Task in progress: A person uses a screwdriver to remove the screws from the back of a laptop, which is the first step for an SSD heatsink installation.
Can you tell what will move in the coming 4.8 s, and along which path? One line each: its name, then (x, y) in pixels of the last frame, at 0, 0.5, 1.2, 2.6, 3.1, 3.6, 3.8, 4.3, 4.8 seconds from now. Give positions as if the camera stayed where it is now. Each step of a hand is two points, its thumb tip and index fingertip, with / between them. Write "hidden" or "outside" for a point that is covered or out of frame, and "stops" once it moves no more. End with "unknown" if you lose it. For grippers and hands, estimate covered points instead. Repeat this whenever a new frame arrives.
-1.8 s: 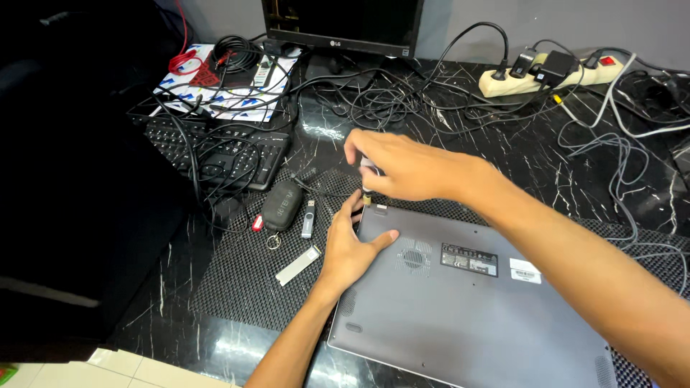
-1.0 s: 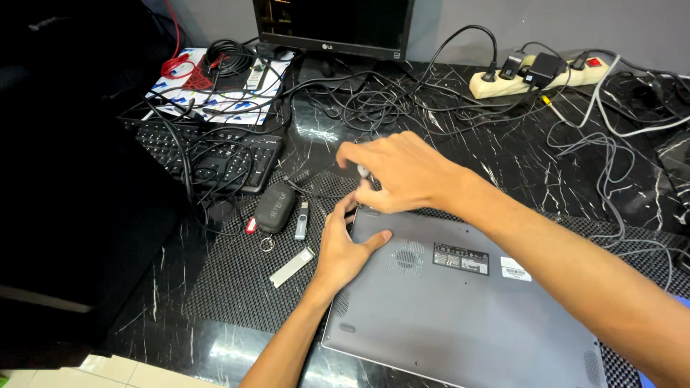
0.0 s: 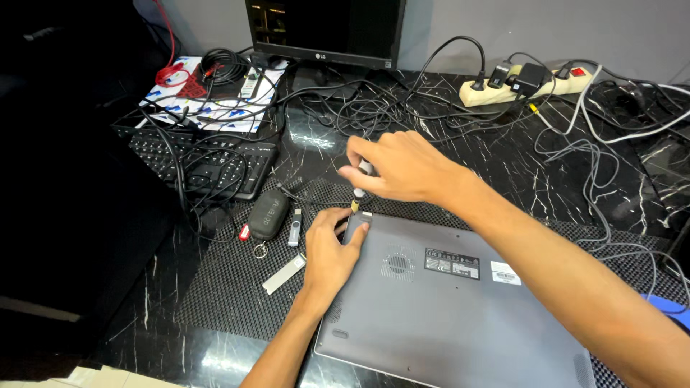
black and white precision screwdriver: (360, 186) (358, 182) (363, 184) (359, 184) (393, 164) (528, 217) (569, 254) (598, 289) (649, 360)
tiny black screw: hidden hidden hidden hidden hidden hidden hidden (514, 375) outside
left hand: (367, 226)/(350, 210) (352, 223)/(352, 210) (357, 222)/(352, 209) (355, 216)/(354, 208) (351, 205)/(351, 207) (351, 243)/(357, 234) (393, 284)/(395, 272) (488, 360)/(508, 369) outside
right hand: (351, 173)/(360, 168) (366, 185)/(355, 166) (357, 180)/(359, 172) (356, 179)/(350, 161) (394, 158)/(398, 143) (560, 189)/(576, 189) (605, 223)/(621, 225) (650, 260)/(668, 259) outside

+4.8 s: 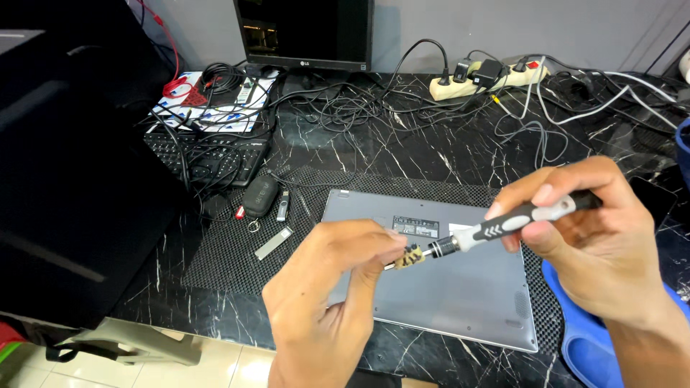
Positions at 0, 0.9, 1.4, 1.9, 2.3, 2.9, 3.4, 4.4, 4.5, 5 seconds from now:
black and white precision screwdriver: (492, 230) (485, 214) (504, 228) (502, 223) (501, 203) (454, 189) (434, 178) (430, 172) stops
tiny black screw: (405, 248) (407, 227) hidden hidden hidden hidden hidden hidden hidden hidden
left hand: (380, 239)/(398, 247) (390, 230)/(410, 219) (406, 259)/(417, 237) (428, 266)/(423, 238) (416, 231)/(419, 203) (441, 241)/(415, 197) stops
right hand: (530, 230)/(548, 203) (513, 216)/(529, 197) (536, 229)/(559, 201) (537, 220)/(557, 196) (533, 199)/(541, 172) (457, 184)/(465, 180) (430, 175)/(437, 173) (420, 154)/(428, 156) (422, 157)/(429, 159) (421, 156)/(419, 157)

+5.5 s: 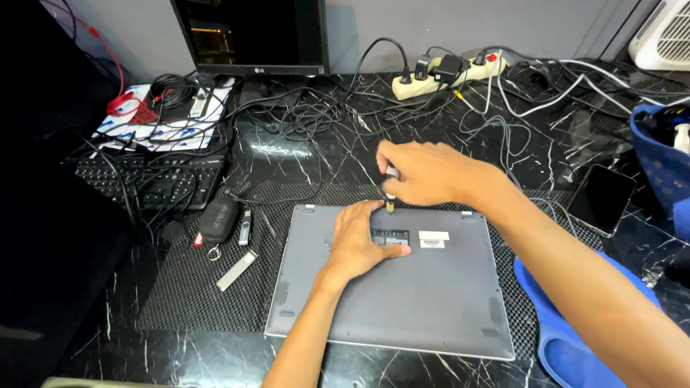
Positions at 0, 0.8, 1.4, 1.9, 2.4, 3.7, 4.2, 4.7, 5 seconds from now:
black and white precision screwdriver: (390, 184) (393, 186) (397, 183) (395, 185) (396, 184) (397, 187) (406, 185) (433, 182) (466, 188)
left hand: (408, 256)/(379, 205) (406, 257)/(379, 207) (406, 256)/(379, 208) (406, 257)/(379, 208) (406, 257)/(380, 211) (404, 256)/(378, 211) (393, 225)/(384, 214) (386, 208)/(388, 207) (391, 219)/(392, 211)
right hand: (387, 183)/(387, 174) (380, 169)/(384, 169) (391, 168)/(393, 167) (382, 176)/(396, 172) (403, 192)/(394, 174) (390, 173)/(396, 173) (404, 182)/(407, 167) (427, 176)/(441, 166) (485, 171)/(490, 171)

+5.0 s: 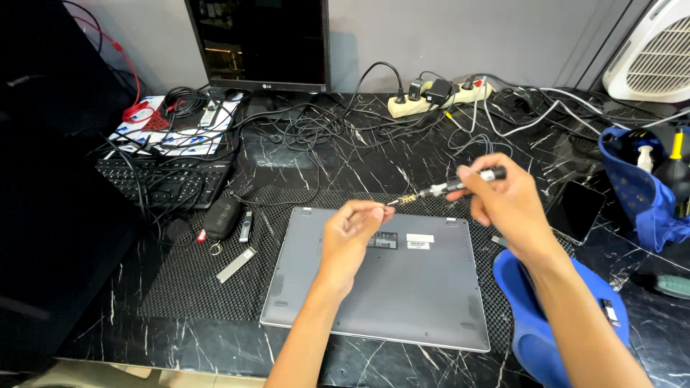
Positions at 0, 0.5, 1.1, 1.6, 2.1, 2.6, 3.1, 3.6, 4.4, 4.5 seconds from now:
black and white precision screwdriver: (447, 188) (460, 209) (466, 219) (473, 230) (475, 230) (478, 234) (484, 231) (505, 203) (484, 196) (483, 194)
tiny black screw: (385, 207) (404, 221) (396, 231) (410, 246) (414, 247) (417, 248) hidden hidden hidden hidden
left hand: (381, 212)/(383, 206) (396, 222)/(391, 208) (387, 230)/(388, 211) (415, 254)/(413, 232) (420, 253)/(421, 232) (420, 254)/(417, 243) (424, 252)/(417, 226) (458, 249)/(438, 204) (474, 254)/(462, 220) (472, 254)/(462, 221)
right hand: (463, 172)/(468, 172) (477, 191)/(484, 196) (484, 199)/(491, 206) (497, 211)/(507, 212) (499, 214)/(507, 215) (505, 217)/(515, 219) (509, 218)/(523, 217) (512, 196)/(521, 187) (478, 188)/(486, 185) (478, 185)/(484, 182)

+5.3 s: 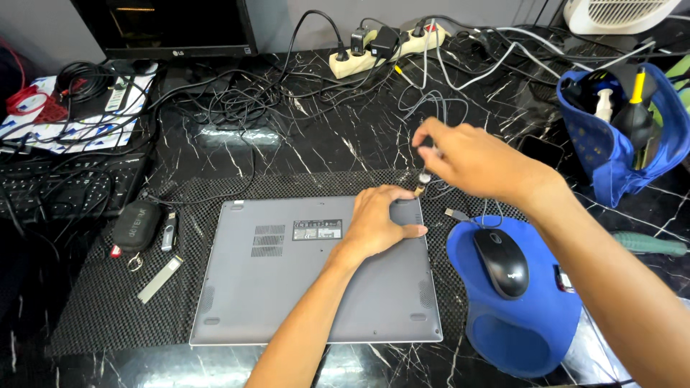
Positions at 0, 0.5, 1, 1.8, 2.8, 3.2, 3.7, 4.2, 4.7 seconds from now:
left hand: (421, 234)/(410, 198) (421, 234)/(412, 199) (424, 235)/(413, 199) (423, 236)/(406, 190) (423, 235)/(405, 193) (439, 166)/(445, 151) (438, 165)/(450, 162) (436, 166)/(422, 163) (435, 159)/(421, 156)
right hand: (419, 154)/(418, 147) (427, 160)/(428, 155) (420, 153)/(430, 145) (426, 165)/(426, 156) (423, 147)/(428, 148) (425, 141)/(419, 140) (422, 140)/(432, 140) (429, 134)/(432, 131) (429, 127)/(441, 129)

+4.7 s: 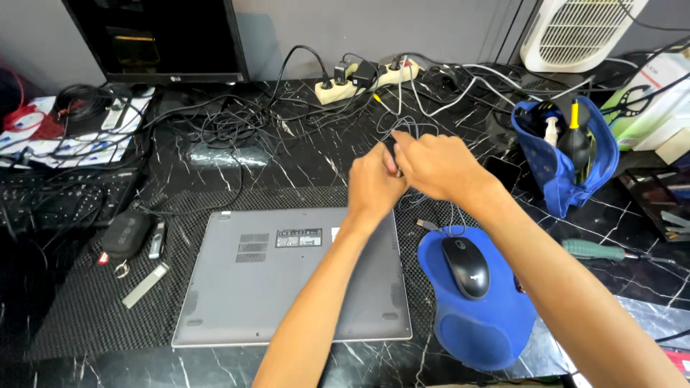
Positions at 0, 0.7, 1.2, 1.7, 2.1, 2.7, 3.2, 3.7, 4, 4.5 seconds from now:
black and white precision screwdriver: (397, 172) (397, 175) (397, 179) (404, 179) (409, 176) (429, 166) (433, 175) (437, 178) (448, 180) (450, 188)
tiny black screw: hidden hidden hidden hidden hidden hidden (384, 191) (392, 199) (400, 201) (398, 215)
left hand: (404, 175)/(391, 172) (408, 186)/(395, 176) (398, 220)/(389, 208) (392, 213)/(391, 204) (391, 208)/(390, 206) (390, 210)/(382, 206) (380, 181)/(378, 186) (384, 199)/(391, 198) (392, 198)/(399, 197) (389, 212)/(400, 213)
right hand: (395, 146)/(407, 149) (397, 151)/(401, 139) (393, 160)/(388, 149) (400, 172)/(402, 159) (405, 164)/(408, 155) (443, 145)/(446, 141) (455, 151)/(453, 153) (459, 153)/(458, 154) (472, 149)/(471, 152) (470, 153)/(474, 163)

